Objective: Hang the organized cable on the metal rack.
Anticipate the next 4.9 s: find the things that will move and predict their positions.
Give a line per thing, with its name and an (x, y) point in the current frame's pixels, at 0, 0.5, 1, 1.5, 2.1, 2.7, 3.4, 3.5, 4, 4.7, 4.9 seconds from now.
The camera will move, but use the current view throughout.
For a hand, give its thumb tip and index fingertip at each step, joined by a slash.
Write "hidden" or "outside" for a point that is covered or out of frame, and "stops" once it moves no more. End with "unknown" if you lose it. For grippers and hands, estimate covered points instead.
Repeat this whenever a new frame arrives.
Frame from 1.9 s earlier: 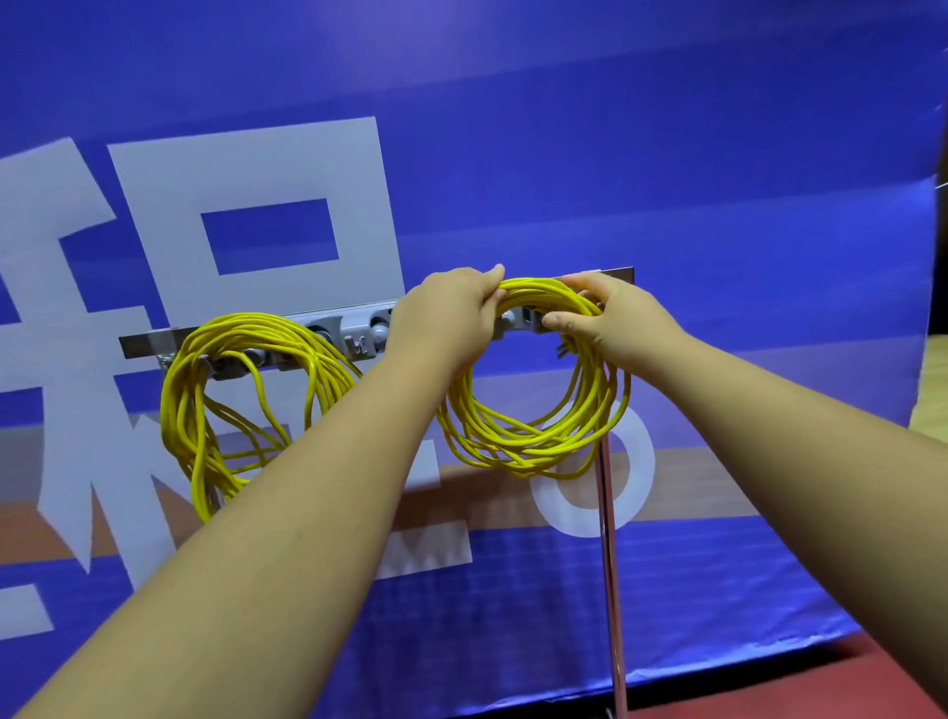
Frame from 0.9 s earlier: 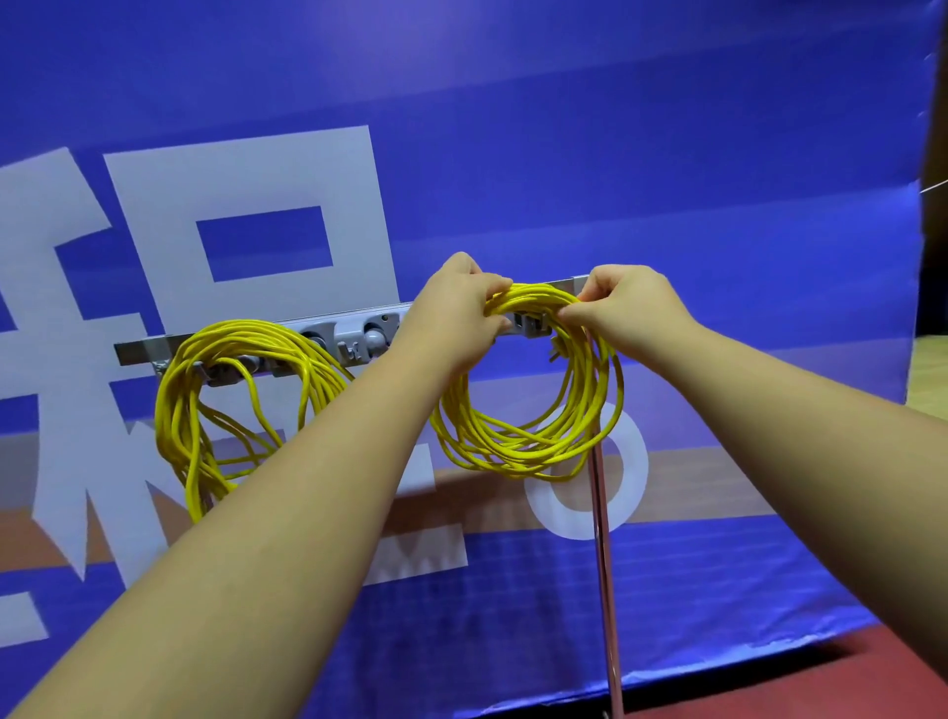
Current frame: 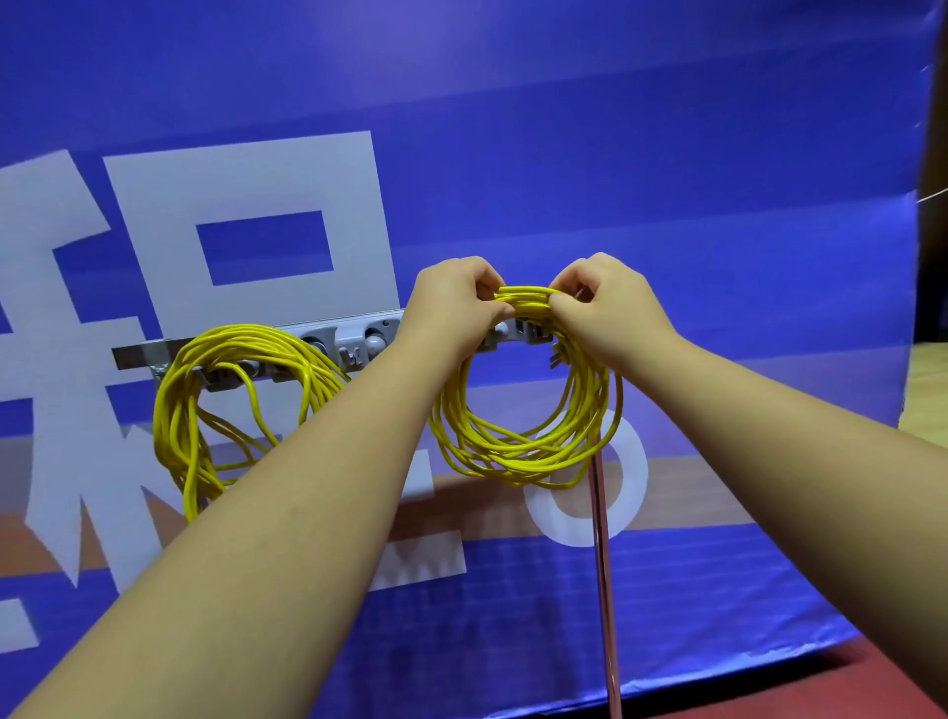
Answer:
left hand: (512, 302)/(499, 287) (508, 292)/(501, 294) (510, 293)/(496, 290) (497, 333)/(471, 324) (486, 307)/(480, 303) (495, 301)/(480, 294) (495, 304)/(482, 296) (494, 304)/(481, 296) (492, 304)/(484, 291) (497, 296)/(494, 294) (496, 293)/(495, 295)
right hand: (556, 295)/(553, 299) (541, 325)/(555, 322) (587, 386)/(625, 385) (593, 363)/(602, 385) (589, 329)/(606, 355) (478, 555)/(457, 546) (592, 557)/(611, 547) (609, 543)/(624, 537) (638, 370)/(627, 387) (567, 309)/(562, 331) (553, 314)/(553, 331)

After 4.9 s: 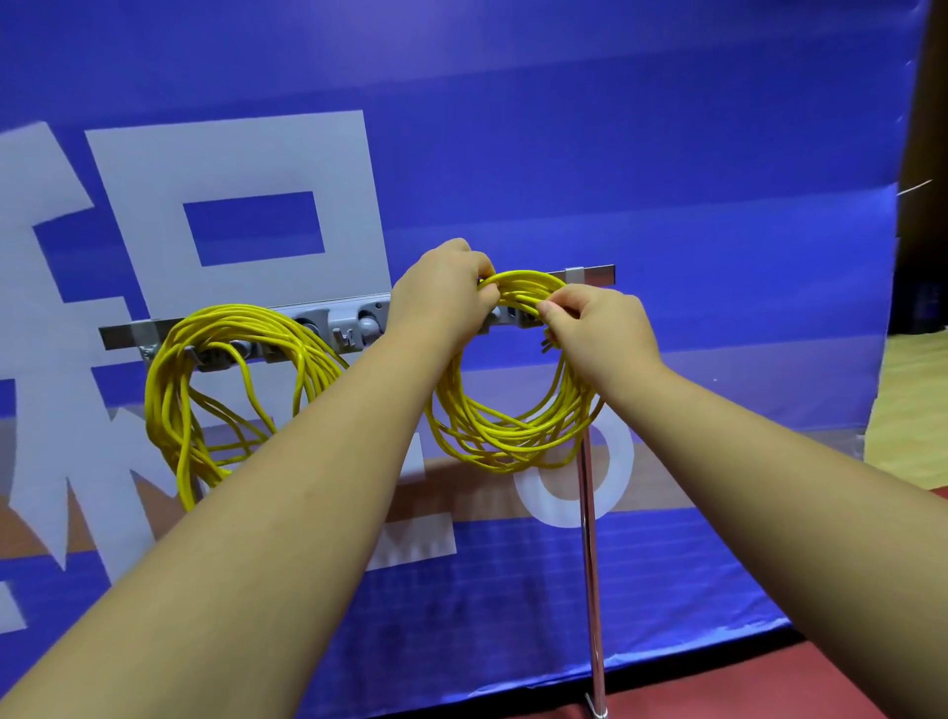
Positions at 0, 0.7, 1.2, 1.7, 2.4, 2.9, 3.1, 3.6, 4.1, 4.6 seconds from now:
left hand: (490, 276)/(489, 278) (489, 276)/(482, 274) (482, 272)/(481, 272) (490, 273)/(489, 260) (487, 302)/(490, 259) (488, 298)/(484, 269) (489, 299)/(484, 271) (486, 293)/(478, 285) (472, 306)/(472, 298) (482, 311)/(470, 297)
right hand: (545, 297)/(545, 314) (545, 294)/(559, 311) (550, 274)/(556, 295) (514, 266)/(539, 276) (535, 282)/(564, 289) (537, 310)/(566, 302) (537, 328)/(570, 300) (543, 307)/(561, 292) (541, 308)/(548, 291) (541, 311)/(568, 295)

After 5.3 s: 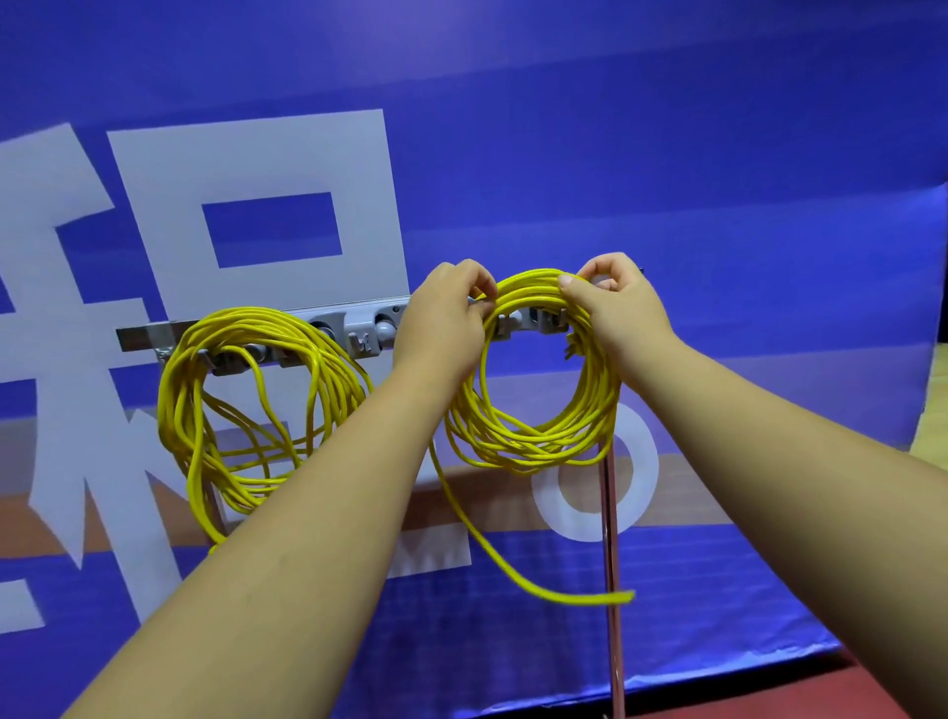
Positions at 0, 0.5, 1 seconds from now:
left hand: (486, 295)/(495, 294) (471, 277)/(476, 278) (449, 302)/(465, 297)

